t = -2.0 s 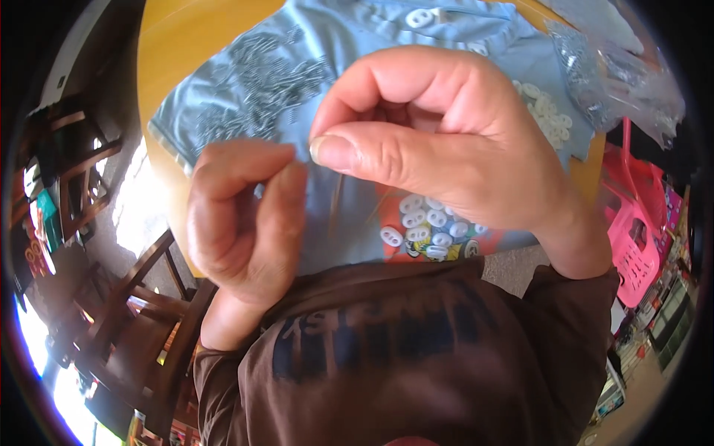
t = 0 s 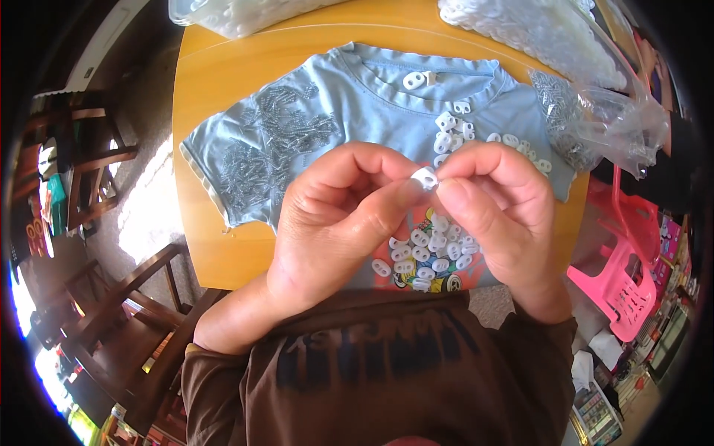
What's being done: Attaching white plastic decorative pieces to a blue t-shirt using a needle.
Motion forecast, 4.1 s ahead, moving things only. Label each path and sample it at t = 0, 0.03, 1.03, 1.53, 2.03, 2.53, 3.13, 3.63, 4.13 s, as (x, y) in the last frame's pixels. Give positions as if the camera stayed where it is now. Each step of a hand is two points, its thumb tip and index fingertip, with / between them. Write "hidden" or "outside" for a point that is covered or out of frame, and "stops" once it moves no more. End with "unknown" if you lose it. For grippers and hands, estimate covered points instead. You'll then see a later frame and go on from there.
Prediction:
small white two-hole plastic insert: (424, 178) (424, 179) (409, 189) (408, 188) (408, 190) (402, 194) (348, 189) (334, 213) (325, 217)
small metal spring: hidden hidden (423, 192) (418, 194) (414, 196) (409, 197) (366, 190) (351, 212) (342, 218)
left hand: (408, 189)/(411, 177) (407, 191)/(410, 177) (389, 208)/(395, 190) (393, 206)/(395, 192) (395, 210)/(396, 196) (392, 210)/(396, 195) (343, 205)/(340, 192) (330, 227)/(320, 218) (321, 233)/(317, 200)
right hand: (455, 195)/(441, 180) (453, 196)/(438, 181) (431, 202)/(424, 191) (424, 198)/(428, 183) (420, 206)/(424, 190) (415, 200)/(417, 187) (414, 229)/(411, 209) (394, 269)/(394, 259) (411, 228)/(394, 200)

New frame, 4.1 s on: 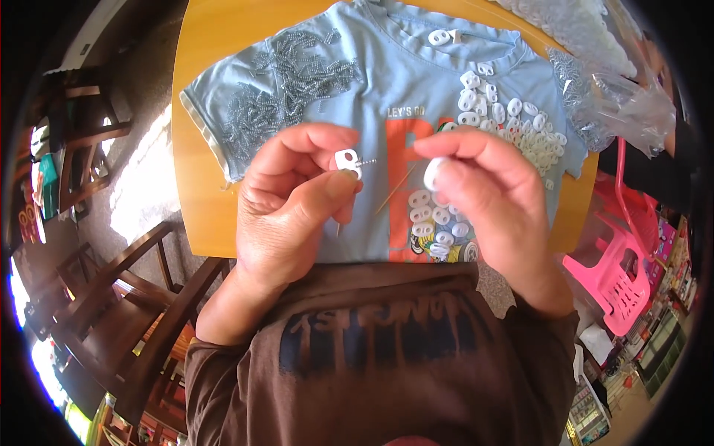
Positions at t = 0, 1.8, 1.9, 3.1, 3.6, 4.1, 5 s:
small white two-hole plastic insert: (347, 161) (409, 159) (410, 160) (423, 179) (423, 181) (422, 180) (408, 183)
white oval plastic cord-lock shell: (435, 174) (404, 179) (405, 180) (423, 196) (424, 197) (420, 196) (408, 199)
left hand: (342, 179)/(338, 140) (389, 201)/(397, 129) (388, 204)/(398, 131) (408, 225)/(407, 162) (406, 227)/(406, 165) (404, 223)/(410, 171) (399, 217)/(396, 157)
right hand: (446, 175)/(426, 146) (422, 180)/(418, 142) (421, 181)/(417, 142) (432, 202)/(410, 156) (440, 206)/(415, 159) (438, 191)/(414, 160) (421, 187)/(408, 163)

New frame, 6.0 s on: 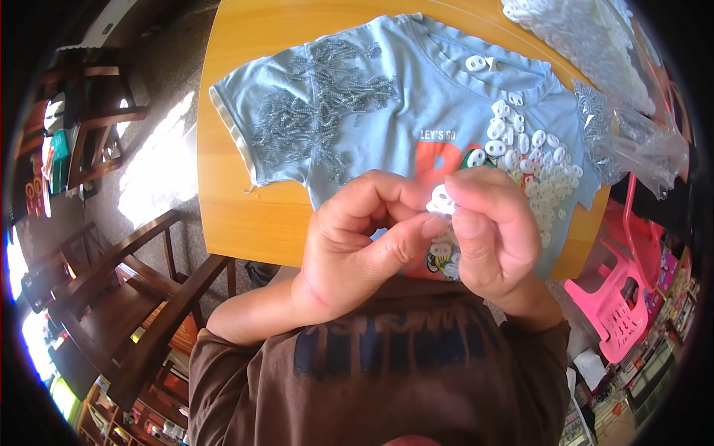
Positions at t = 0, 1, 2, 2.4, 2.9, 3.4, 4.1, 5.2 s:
small white two-hole plastic insert: (443, 196) (443, 181) (436, 195) (437, 206) (435, 209) (441, 215) (429, 241) (437, 229)
white oval plastic cord-lock shell: (437, 210) (435, 193) (435, 214) (434, 221) (435, 222) (440, 228) (430, 253) (438, 242)
left hand: (430, 228)/(422, 206) (423, 193)/(423, 199) (412, 225)/(420, 167) (414, 240)/(419, 183) (415, 236)/(418, 191) (424, 245)/(418, 200) (415, 266)/(407, 225) (433, 262)/(418, 220)
right hand: (451, 210)/(451, 183) (455, 197)/(452, 171) (436, 234)/(436, 180) (431, 238)/(437, 190) (427, 235)/(435, 193) (434, 247)/(438, 194) (434, 271)/(428, 227) (445, 259)/(433, 218)

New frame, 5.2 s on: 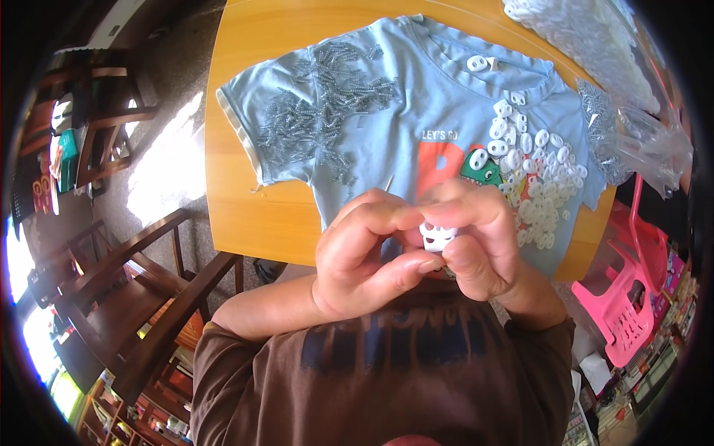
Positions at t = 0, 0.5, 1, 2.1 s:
small white two-hole plastic insert: (436, 227) (437, 232) hidden (213, 201)
white oval plastic cord-lock shell: (437, 241) (438, 242) (438, 235) (206, 204)
left hand: (433, 261)/(418, 219) (435, 259)/(421, 225) (438, 253)/(430, 228) (212, 227)/(189, 214)
right hand: (444, 257)/(432, 217) (440, 253)/(431, 218) (447, 245)/(443, 221) (500, 206)/(499, 161)

